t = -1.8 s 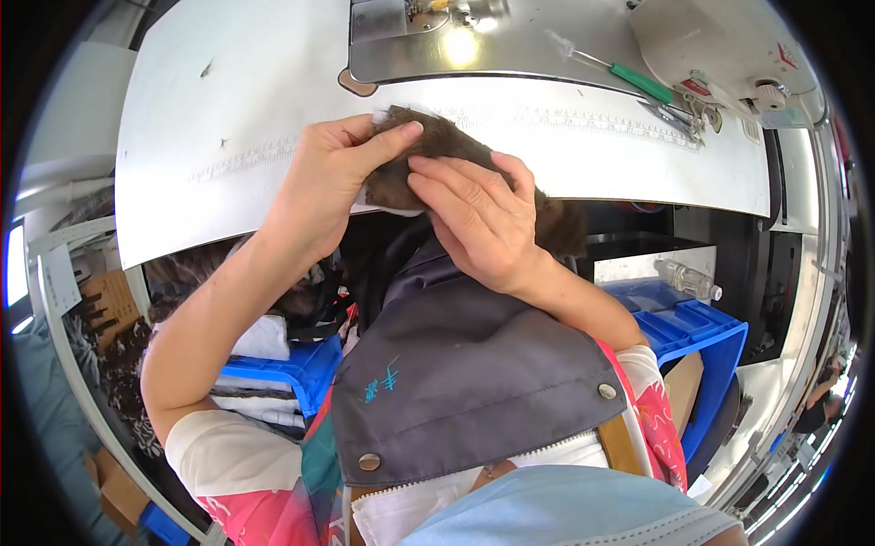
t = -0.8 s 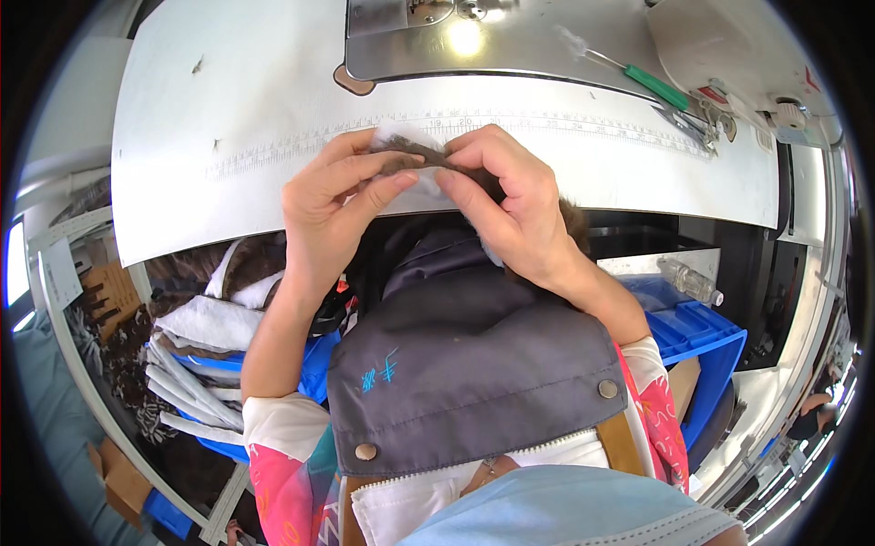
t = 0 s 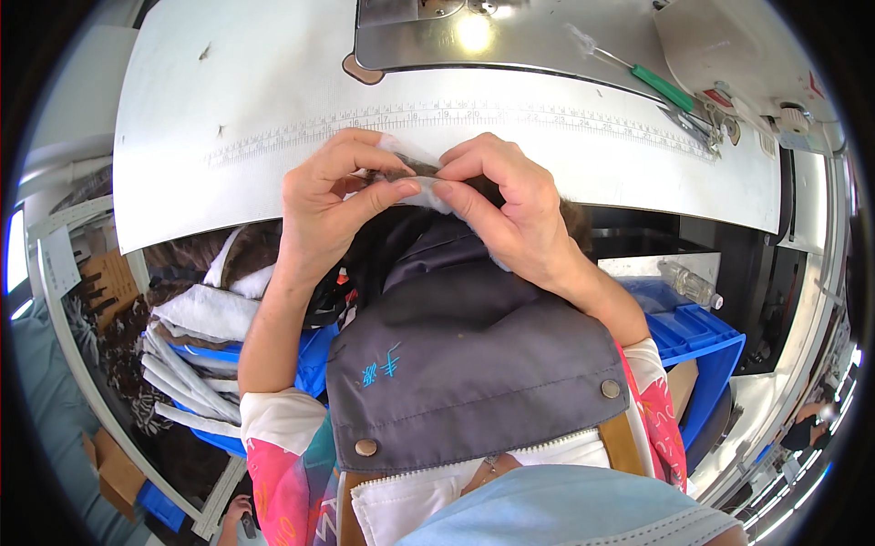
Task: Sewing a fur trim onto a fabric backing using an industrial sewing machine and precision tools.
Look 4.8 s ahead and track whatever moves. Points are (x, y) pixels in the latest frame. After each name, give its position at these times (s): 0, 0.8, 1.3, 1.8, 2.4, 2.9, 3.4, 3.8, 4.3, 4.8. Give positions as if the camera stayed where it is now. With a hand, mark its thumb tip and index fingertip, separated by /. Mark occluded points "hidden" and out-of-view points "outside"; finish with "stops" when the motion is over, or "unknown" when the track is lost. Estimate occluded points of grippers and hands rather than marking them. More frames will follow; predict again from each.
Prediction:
brown fur piece with white backing: (424, 177) (420, 205) (360, 171) (447, 135) (445, 125) (444, 121) (440, 121) (443, 122) (446, 122) (440, 111)
left hand: (406, 190)/(405, 166) (384, 193)/(382, 175) (342, 48)/(359, 33) (432, 17)/(434, 5) (381, 52)/(415, 13) (383, 31)/(412, 9) (390, 22)/(414, 5) (389, 21)/(414, 7) (393, 22)/(416, 9) (388, 64)/(375, 22)
right hand: (445, 189)/(448, 181) (430, 205)/(438, 183) (382, 134)/(338, 103) (457, 65)/(450, 50) (450, 52)/(443, 42) (449, 47)/(442, 36) (450, 42)/(443, 32) (449, 41)/(445, 32) (450, 44)/(448, 38) (483, 86)/(480, 69)

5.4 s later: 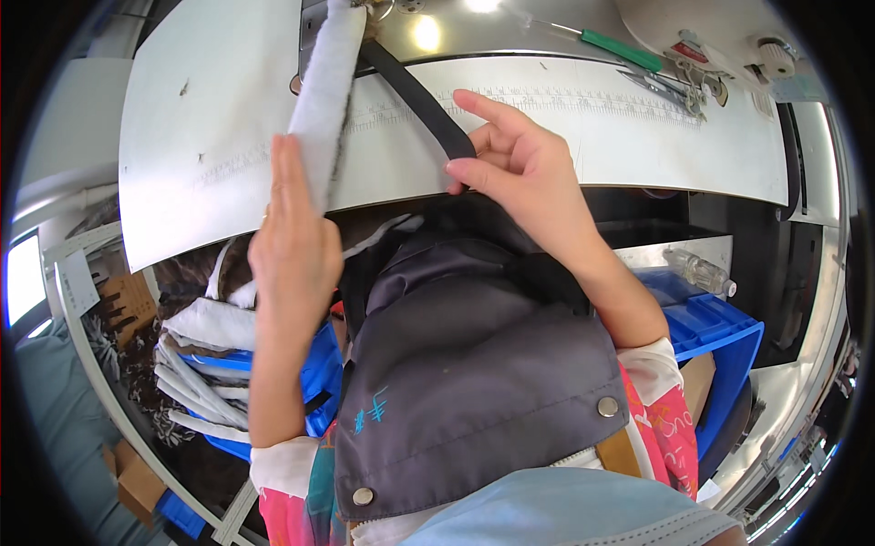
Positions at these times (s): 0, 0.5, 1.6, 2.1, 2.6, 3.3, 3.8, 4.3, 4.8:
brown fur piece with white backing: (320, 123) (359, 171) (357, 268) (365, 263) (374, 236) (371, 191) (383, 179) (378, 171) (379, 172)
black ribbon strip: (431, 112) (356, 171) (331, 204) (339, 231) (379, 215) (442, 193) stops
green-handled awl: (608, 45) (608, 45) (608, 45) (608, 45) (608, 45) (608, 45) (608, 45) (613, 48) (419, 73)
left hand: (309, 212)/(295, 144) (360, 237)/(369, 225) (343, 282)/(347, 247) (364, 286)/(344, 216) (384, 286)/(364, 208) (369, 108)/(363, 57) (371, 125)/(370, 73) stops
right hand: (454, 164)/(454, 110) (357, 304)/(387, 297) (344, 86)/(326, 97) (338, 140)/(330, 147) (366, 250)/(351, 249) (377, 264)/(362, 249) (410, 270)/(406, 264) (643, 70)/(644, 44) (419, 114)/(431, 67)

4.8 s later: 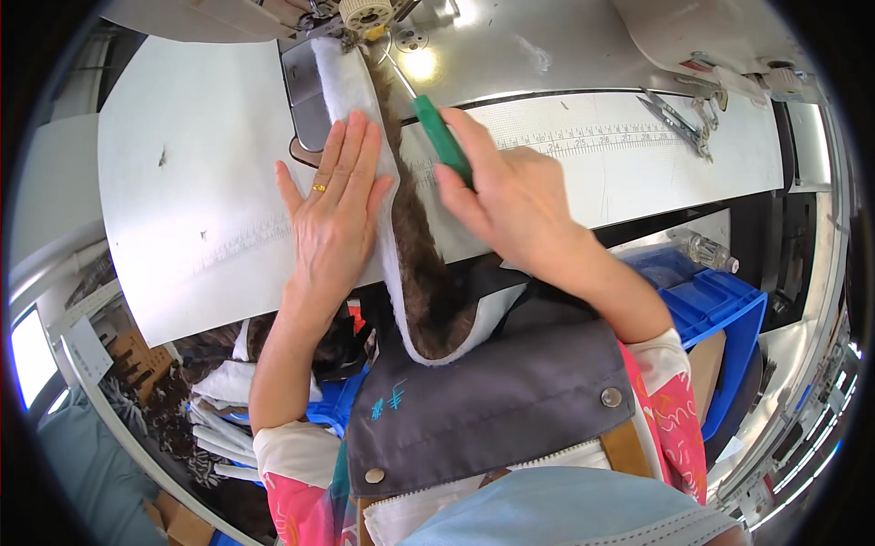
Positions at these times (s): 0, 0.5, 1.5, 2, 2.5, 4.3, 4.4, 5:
brown fur piece with white backing: (406, 232) (404, 237) (407, 233) (403, 212) (394, 205) (387, 220) (388, 219) (394, 242)
black ribbon strip: (492, 278) (492, 278) (492, 278) (492, 278) hidden (398, 211) (398, 210) (391, 305)
green-handled awl: (435, 126) (395, 137) (415, 138) (428, 167) (445, 142) (379, 366) (381, 364) (452, 209)
left hand: (380, 176)/(375, 123) (379, 180)/(370, 126) (376, 179)/(370, 129) (380, 153)/(371, 108) (354, 149)/(372, 115) (376, 206)/(356, 168) (373, 209)/(360, 184) (383, 244)/(383, 258)
right hand: (443, 173)/(450, 120) (413, 175)/(412, 115) (455, 174)/(426, 122) (472, 195)/(430, 143) (461, 184)/(453, 131) (414, 344)/(419, 335) (413, 344)/(418, 335) (481, 228)/(473, 194)

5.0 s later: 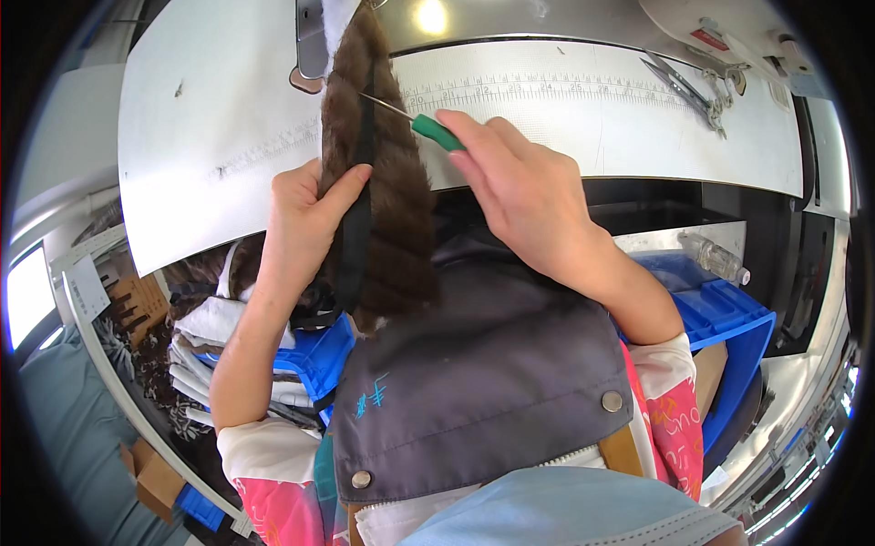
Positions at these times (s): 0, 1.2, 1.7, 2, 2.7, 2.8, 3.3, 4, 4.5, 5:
brown fur piece with white backing: (376, 171) (376, 144) (378, 142) (379, 139) (382, 134) (382, 134) (380, 135) (370, 103) (368, 104) (373, 113)
black ribbon strip: (357, 225) (372, 190) (372, 190) (372, 190) (372, 190) (372, 190) (372, 190) (343, 148) (338, 143) (341, 166)
green-handled awl: (429, 128) (459, 126) (461, 151) (463, 166) (435, 88) (424, 83) (419, 80) (413, 76) (428, 114) (412, 162)
left hand: (363, 169)/(364, 186) (376, 100)/(371, 56) (373, 101)/(371, 55) (367, 104)/(369, 66) (368, 104)/(371, 64) unknown
right hand: (462, 156)/(455, 118) (459, 169)/(451, 110) (419, 127)/(400, 78) (483, 175)/(447, 120) (449, 122)/(431, 69) (444, 113)/(429, 61) (445, 144)/(413, 94) (430, 90)/(396, 51) (453, 145)/(433, 96) (447, 186)/(420, 144)

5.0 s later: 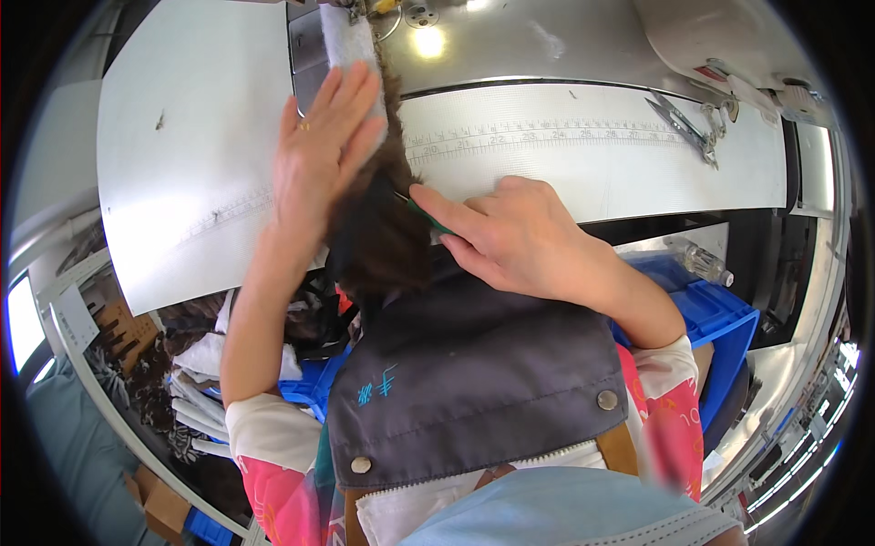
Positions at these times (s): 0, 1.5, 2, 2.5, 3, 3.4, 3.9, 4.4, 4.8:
brown fur piece with white backing: (377, 157) (390, 143) (382, 118) (372, 108) (373, 108) (380, 127) (383, 127) stops
black ribbon strip: (353, 221) (382, 234) (364, 180) (401, 168) (403, 201) (402, 235) (410, 242) stops
green-handled awl: (424, 213) hidden hidden hidden (414, 130) (385, 291) (482, 101) (404, 130) (484, 147)
left hand: (370, 118)/(369, 78) (379, 150)/(381, 111) (369, 94)/(372, 60) (381, 138)/(377, 86) (364, 131)/(366, 86) (370, 136)/(370, 84) (378, 141)/(376, 92) (380, 144)/(375, 93) (377, 147)/(375, 100)
right hand: (459, 236)/(431, 194) (449, 229)/(416, 180) (429, 164)/(403, 118) (431, 234)/(405, 183) (424, 161)/(443, 138) (424, 267)/(425, 263) (504, 146)/(509, 95) (430, 170)/(417, 126) (489, 188)/(479, 137)

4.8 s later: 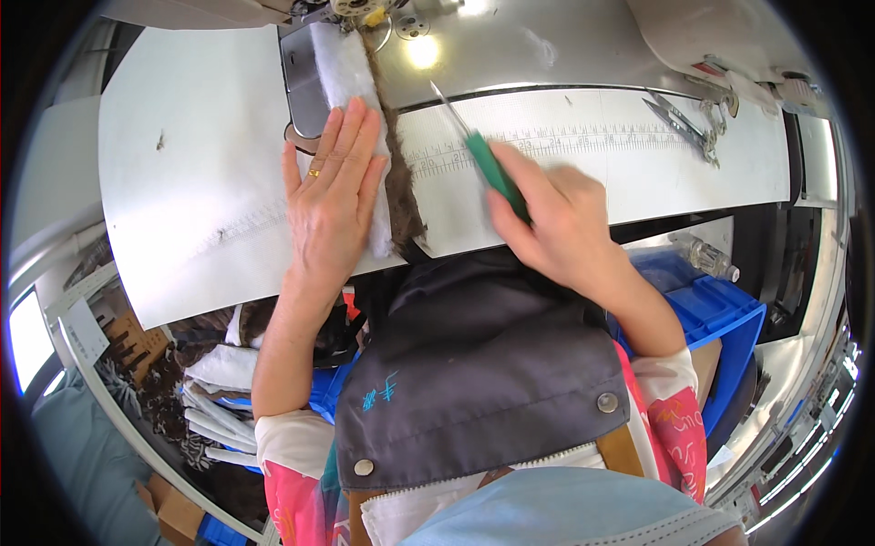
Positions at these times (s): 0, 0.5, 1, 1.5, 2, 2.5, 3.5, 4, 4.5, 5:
brown fur piece with white backing: (386, 143) (386, 141) (382, 121) (371, 100) (370, 99) (361, 85) (362, 80) (353, 92) (359, 86) (349, 82)
black ribbon strip: (414, 255) (414, 255) (414, 255) (414, 255) (414, 255) (414, 255) (414, 255) (414, 255) (353, 185) (379, 229)
green-handled awl: (484, 157) (404, 144) (421, 187) (411, 176) (415, 140) (429, 215) (419, 152) (501, 176) (326, 255) (459, 117)
left hand: (378, 159)/(373, 112) (378, 157)/(374, 110) (371, 131)/(372, 91) (367, 111)/(364, 79) (368, 122)/(365, 88) (377, 142)/(374, 105) (379, 134)/(376, 99) (344, 112)/(356, 91) (345, 119)/(354, 99) (364, 133)/(368, 110)
right hand: (490, 198)/(478, 148) (440, 174)/(430, 135) (446, 210)/(419, 165) (433, 196)/(413, 149) (432, 185)/(422, 139) (468, 246)/(440, 199) (452, 179)/(435, 141) (501, 202)/(501, 167) (374, 241)/(371, 233) (473, 141)/(466, 103)

